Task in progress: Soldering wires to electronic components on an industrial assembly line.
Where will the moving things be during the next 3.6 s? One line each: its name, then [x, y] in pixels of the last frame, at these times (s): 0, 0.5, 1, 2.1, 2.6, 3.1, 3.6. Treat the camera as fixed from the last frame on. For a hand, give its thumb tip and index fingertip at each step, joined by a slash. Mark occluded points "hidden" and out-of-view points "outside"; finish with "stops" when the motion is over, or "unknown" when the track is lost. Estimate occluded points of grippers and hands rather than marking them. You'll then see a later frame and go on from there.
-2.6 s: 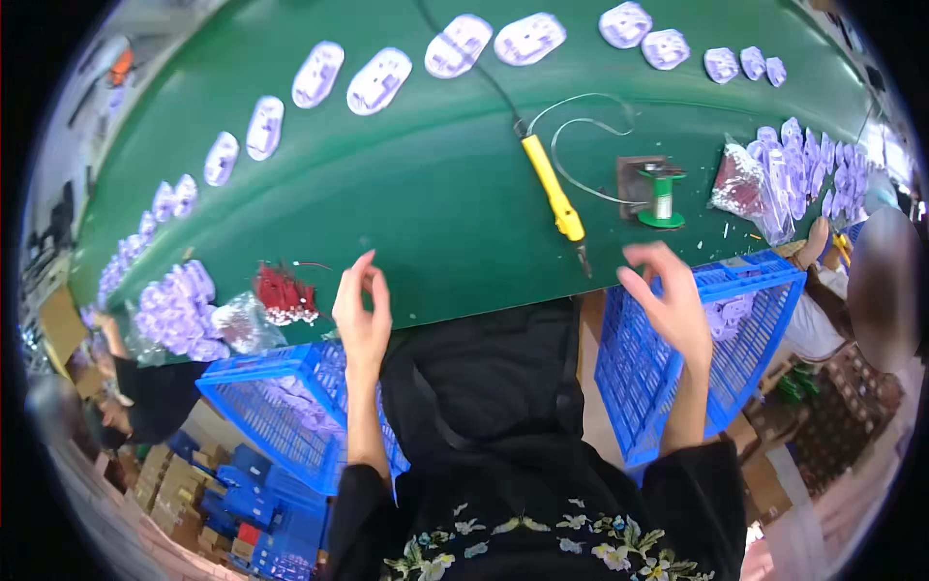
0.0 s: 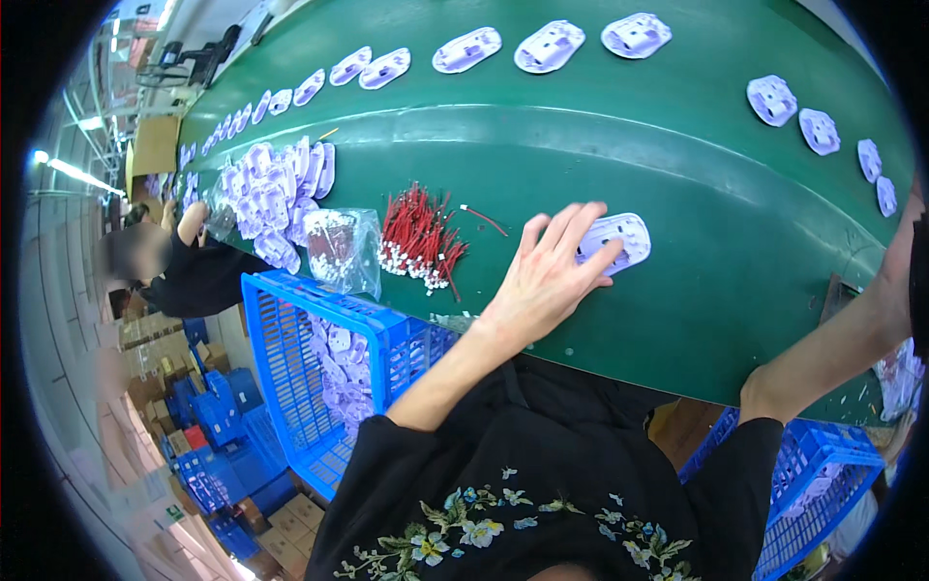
yellow soldering iron: hidden hidden [874, 122] [653, 182] [631, 192] stops
lavender plastic mouse base: [611, 244] [601, 263] stops
red and black wire with white connector: [483, 219] [483, 219] [541, 268] [546, 300] stops
left hand: [596, 277]/[619, 249] [497, 269]/[508, 233] [534, 279]/[532, 271] [554, 305]/[547, 296] [562, 298]/[555, 293] stops

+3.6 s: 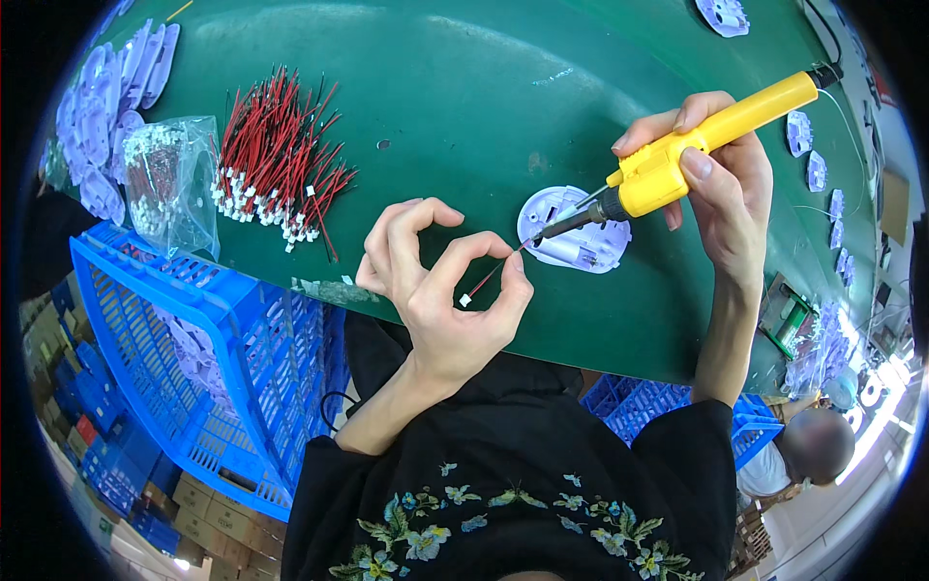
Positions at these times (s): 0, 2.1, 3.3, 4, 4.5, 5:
yellow soldering iron: [675, 164] [674, 174] [674, 174] [764, 208] [747, 238] [730, 234]
red and black wire with white connector: [489, 275] [488, 275] hidden [486, 273] [522, 277] [524, 270]
right hand: [689, 144]/[673, 110] [694, 151]/[678, 121] [692, 165]/[678, 123] [796, 238]/[786, 168] [781, 240]/[763, 198] [760, 235]/[747, 194]

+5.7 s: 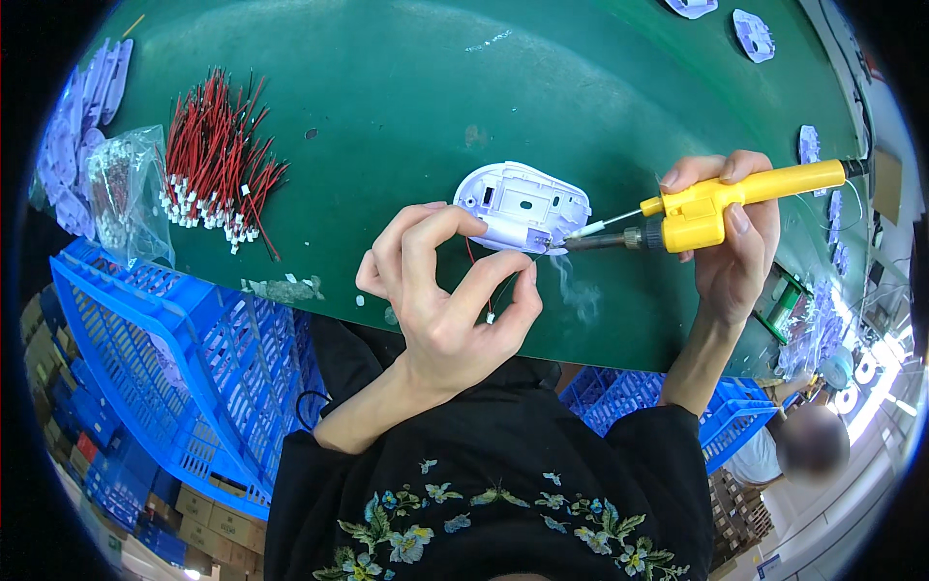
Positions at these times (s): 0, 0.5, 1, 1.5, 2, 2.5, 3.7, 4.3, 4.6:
yellow soldering iron: [703, 212] [703, 215] [740, 218] [782, 214] [812, 220] [811, 224] [759, 219] [757, 225] [757, 226]
red and black wire with white connector: hidden hidden hidden hidden hidden hidden hidden [222, 180] [268, 227]
left hand: [512, 275]/[515, 264] [511, 273]/[513, 260] [508, 272]/[514, 261] [507, 267]/[510, 254] [473, 253]/[494, 221] [108, 301]/[96, 275] [257, 211]/[246, 219] [218, 193]/[212, 181] [299, 228]/[290, 214]
right hand: [737, 208]/[724, 164] [733, 208]/[725, 166] [770, 220]/[757, 172] [821, 244]/[808, 169] [832, 255]/[830, 197] [830, 252]/[824, 190] [796, 247]/[767, 174] [792, 253]/[764, 178] [788, 255]/[764, 178]

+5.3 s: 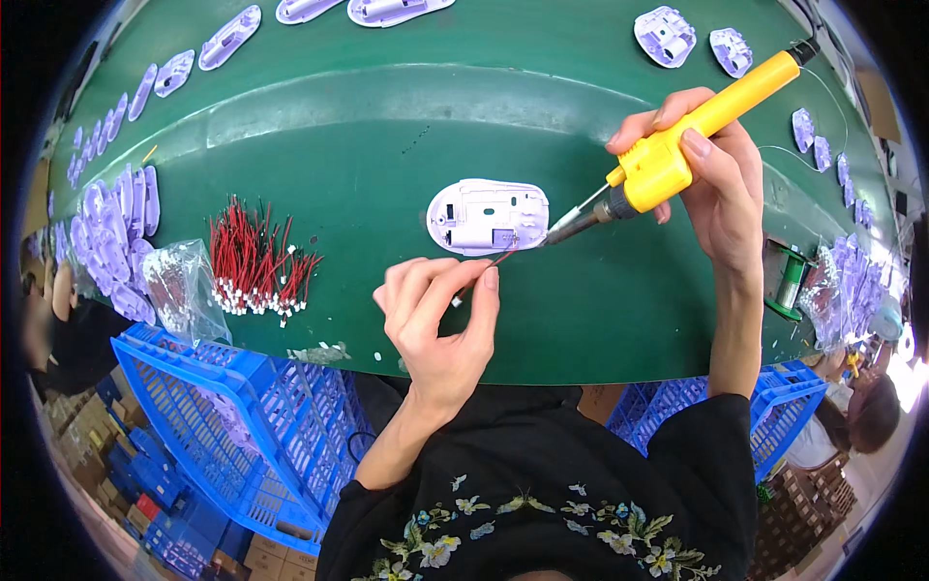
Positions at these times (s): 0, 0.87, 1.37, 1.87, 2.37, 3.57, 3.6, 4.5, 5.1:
yellow soldering iron: [668, 160] [634, 154] [633, 159] [632, 159] [670, 151] [565, 119] [565, 118] [555, 121] [552, 121]
lavender plastic mouse base: [488, 218] [489, 215] [489, 216] [489, 215] [490, 216] [482, 248] [482, 247] [478, 249] [474, 249]
red and black wire with white connector: [488, 269] [490, 278] [491, 277] [490, 277] [491, 277] [448, 242] [448, 241] [443, 244] [435, 253]
left hand: [484, 275]/[481, 268] [495, 278]/[487, 276] [495, 274]/[487, 272] [495, 277]/[491, 272] [496, 275]/[490, 268] [439, 255]/[433, 245] stops
right hand: [689, 129]/[649, 111] [651, 126]/[624, 110] [648, 130]/[623, 114] [648, 130]/[623, 112] [700, 126]/[662, 95] [579, 84]/[550, 78] [581, 82]/[551, 77] [569, 81]/[537, 78] [560, 86]/[538, 81]

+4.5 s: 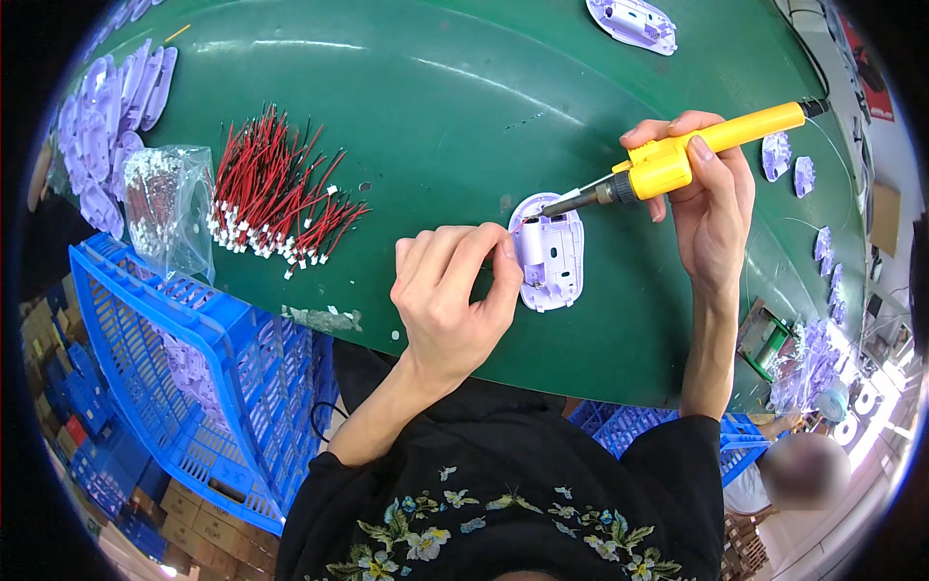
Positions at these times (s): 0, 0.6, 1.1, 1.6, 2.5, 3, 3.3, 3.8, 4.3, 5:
yellow soldering iron: [671, 164] [670, 164] [670, 163] [747, 165] [868, 238] [883, 285] [835, 248] [737, 230] [695, 239] [686, 236]
lavender plastic mouse base: hidden hidden hidden hidden [716, 58] [693, 76] [558, 230] [535, 227] stops
red and black wire with white connector: [509, 235] [499, 242] [490, 251] [493, 249] hidden hidden hidden hidden hidden hidden
red and black wire with white connector: hidden hidden hidden hidden hidden hidden hidden [279, 238] [514, 282] [522, 275]
left hand: [500, 245]/[498, 239] [499, 241]/[500, 238] [498, 241]/[497, 236] [495, 240]/[496, 237] [130, 361]/[107, 359] [666, 84]/[677, 65] [522, 264]/[544, 225] [259, 234]/[255, 229] [515, 281]/[514, 274] [512, 274]/[511, 276]
right hand: [699, 138]/[668, 120] [693, 140]/[668, 122] [696, 139]/[669, 121] [773, 181]/[757, 122] [891, 259]/[883, 204] [905, 318]/[903, 258] [876, 239]/[855, 191] [775, 221]/[739, 184] [723, 224]/[695, 199] [709, 222]/[686, 200]

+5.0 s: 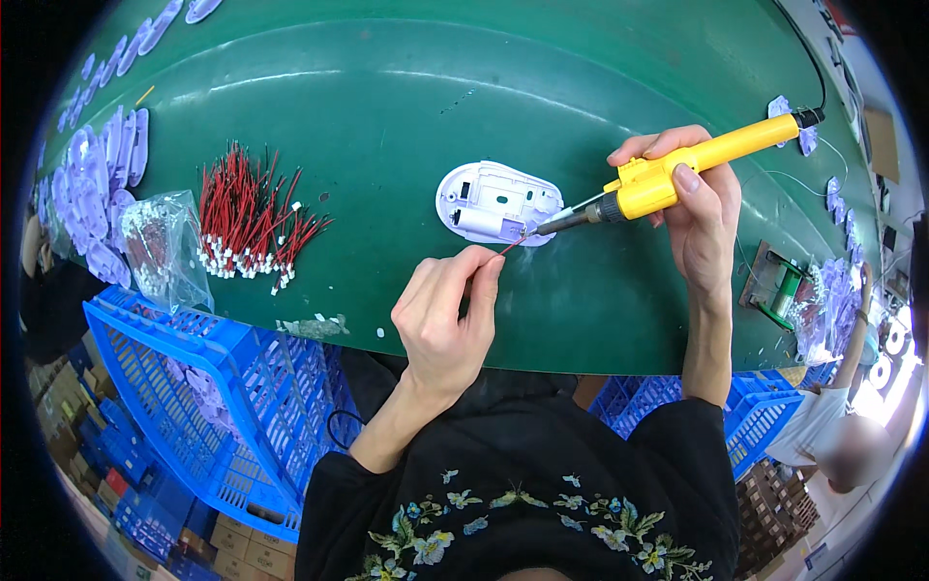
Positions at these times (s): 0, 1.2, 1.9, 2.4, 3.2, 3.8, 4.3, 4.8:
yellow soldering iron: [656, 183] [718, 147] [579, 95] [570, 104] [565, 104] [680, 82] [866, 130] [901, 190]
lavender plastic mouse base: [499, 205] [499, 205] [482, 213] [481, 213] [481, 213] [480, 213] [239, 394] hidden
red and black wire with white connector: [498, 256] [494, 251] [426, 253] [425, 252] [422, 254] [418, 252] hidden hidden
left hand: [488, 257]/[486, 258] [484, 260]/[480, 260] [437, 229]/[426, 227] [436, 227]/[425, 225] [430, 227]/[422, 223] [432, 226]/[421, 224] [205, 437]/[195, 434] [464, 64]/[445, 3]
right hand: [677, 162]/[650, 145] [763, 129]/[714, 94] [593, 52]/[564, 60] [581, 58]/[557, 69] [581, 57]/[557, 64] [721, 66]/[663, 32] unknown

